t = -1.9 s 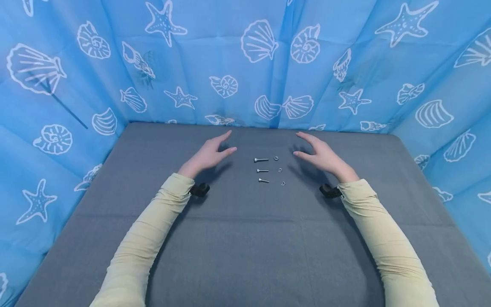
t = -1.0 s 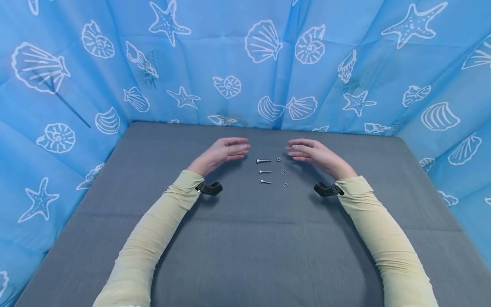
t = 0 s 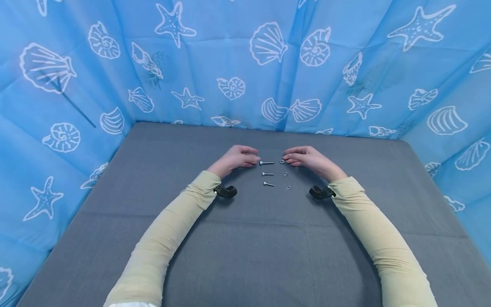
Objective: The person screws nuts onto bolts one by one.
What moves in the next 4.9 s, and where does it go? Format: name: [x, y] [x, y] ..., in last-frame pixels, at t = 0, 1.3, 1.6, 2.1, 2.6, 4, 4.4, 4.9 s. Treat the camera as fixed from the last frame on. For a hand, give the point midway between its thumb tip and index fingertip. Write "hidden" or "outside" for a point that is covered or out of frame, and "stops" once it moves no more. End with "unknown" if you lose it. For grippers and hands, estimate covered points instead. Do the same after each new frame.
long silver bolt: [267, 163] [267, 162] [267, 163] [268, 162] [266, 163] [266, 151] [269, 152] [270, 153]
large silver hex nut: [282, 161] [281, 161] [282, 162] [282, 161] [283, 162] [276, 151] stops
right hand: [292, 154] [287, 162] [286, 163] [287, 162] [288, 160] [284, 149] stops

